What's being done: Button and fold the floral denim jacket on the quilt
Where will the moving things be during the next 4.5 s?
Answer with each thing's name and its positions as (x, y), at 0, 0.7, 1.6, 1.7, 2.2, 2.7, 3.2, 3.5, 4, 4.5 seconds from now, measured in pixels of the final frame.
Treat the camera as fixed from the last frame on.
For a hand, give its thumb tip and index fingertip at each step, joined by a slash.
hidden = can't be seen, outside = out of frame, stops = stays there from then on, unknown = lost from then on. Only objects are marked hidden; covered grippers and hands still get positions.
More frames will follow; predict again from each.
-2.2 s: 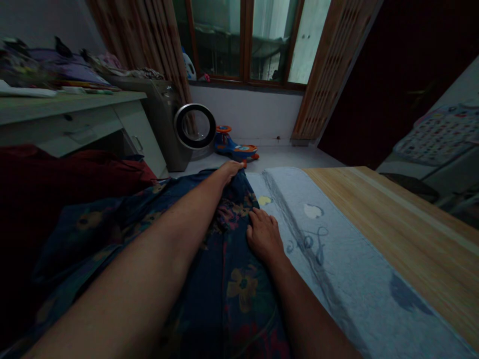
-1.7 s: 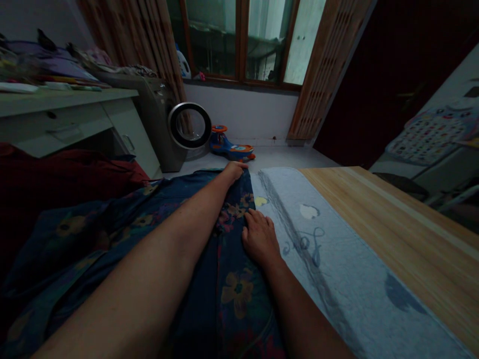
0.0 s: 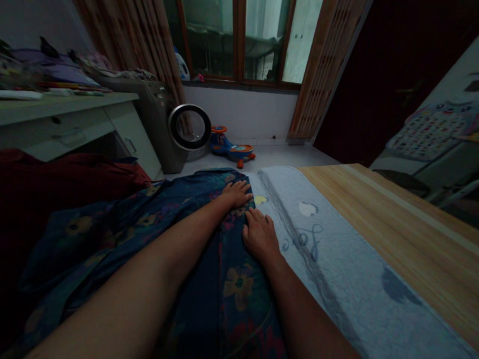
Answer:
floral denim jacket: (186, 254) (187, 254) (189, 255) (189, 258) (186, 264) (184, 268) (183, 265) stops
left hand: (252, 196)/(251, 186) (254, 197)/(255, 187) (252, 213)/(255, 204) (251, 225)/(256, 215) (267, 290)/(255, 251) (265, 301)/(258, 269) (277, 339)/(260, 276) (276, 342)/(262, 277) (257, 294)/(255, 261) (259, 294)/(252, 255)
right hand: (245, 226)/(244, 213) (249, 226)/(243, 218) (261, 220)/(253, 223) (264, 219)/(254, 218) (256, 224)/(249, 213) (254, 222)/(251, 209) (239, 207)/(240, 198) (240, 197)/(242, 189) (242, 194)/(242, 190) (239, 188)/(240, 184)

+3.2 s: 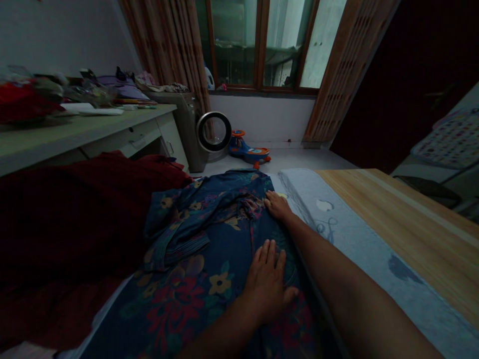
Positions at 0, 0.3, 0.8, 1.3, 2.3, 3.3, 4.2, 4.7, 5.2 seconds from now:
left hand: (301, 291)/(285, 252) (300, 292)/(287, 252) (284, 262)/(281, 240) (286, 262)/(278, 237) (285, 262)/(278, 238) (274, 250)/(273, 244) (269, 249)/(273, 240) (281, 291)/(285, 278) (289, 356)/(293, 315)
right hand: (265, 201)/(265, 194) (265, 194)/(265, 187) (266, 191)/(266, 187) (263, 186)/(263, 183) (278, 221)/(277, 210) (269, 214)/(271, 204) (297, 320)/(295, 279) (311, 338)/(299, 300) (317, 332)/(313, 293)

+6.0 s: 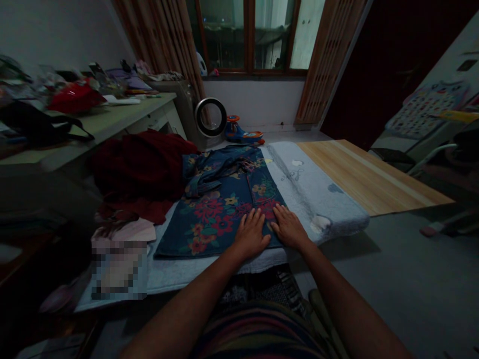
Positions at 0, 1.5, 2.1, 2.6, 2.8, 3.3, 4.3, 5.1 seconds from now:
left hand: (269, 236)/(265, 216) (263, 218)/(264, 205) (263, 218)/(264, 205) (263, 218)/(265, 206) (263, 219)/(267, 209) (268, 222)/(267, 207) unknown
right hand: (272, 223)/(274, 208) (269, 202)/(271, 196) (271, 212)/(270, 201) (272, 212)/(272, 203) (270, 205)/(271, 195) (267, 198)/(268, 188) (279, 220)/(278, 209) (275, 215)/(270, 208)

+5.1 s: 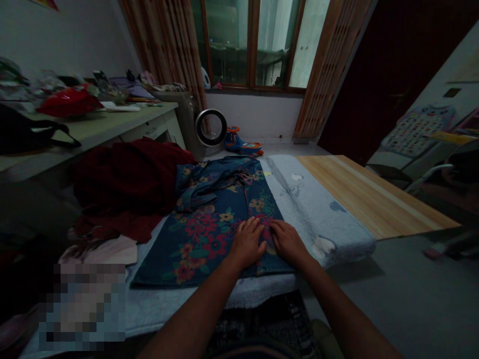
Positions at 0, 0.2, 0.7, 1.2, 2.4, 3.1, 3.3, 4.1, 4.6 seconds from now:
left hand: (264, 243)/(265, 227) (263, 242)/(265, 228) (258, 241)/(263, 236) (257, 242)/(263, 238) (260, 245)/(262, 238) (260, 244)/(262, 238) (260, 244)/(263, 237) (259, 244)/(268, 231) (260, 244)/(269, 230)
right hand: (274, 235)/(268, 227) (274, 244)/(270, 228) (268, 254)/(271, 231) (274, 257)/(275, 235) (273, 228)/(273, 214) (279, 241)/(276, 226) (283, 246)/(279, 231) (263, 212)/(265, 203) (259, 201)/(261, 192)

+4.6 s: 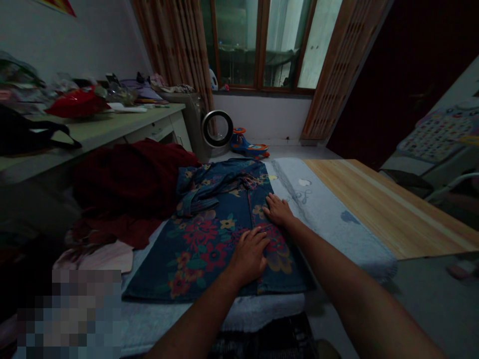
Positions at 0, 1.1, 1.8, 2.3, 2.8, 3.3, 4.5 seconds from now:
left hand: (262, 257)/(273, 241) (262, 257)/(272, 241) (261, 256)/(271, 241) (261, 244)/(265, 231) (254, 240)/(260, 228) (261, 218)/(260, 210) (249, 188)/(250, 183)
right hand: (263, 207)/(265, 198) (269, 222)/(273, 209) (275, 252)/(279, 231) (279, 257)/(275, 246) (263, 257)/(258, 239) (262, 256)/(258, 239) (256, 260)/(252, 237)

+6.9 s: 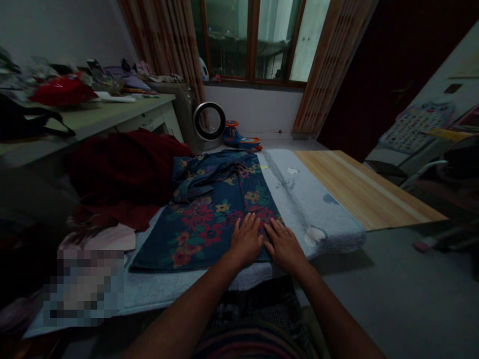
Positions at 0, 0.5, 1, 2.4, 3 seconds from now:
right hand: (266, 243)/(265, 226) (281, 228)/(276, 221) (266, 226)/(265, 213) (270, 203)/(268, 196) (265, 219)/(262, 210)

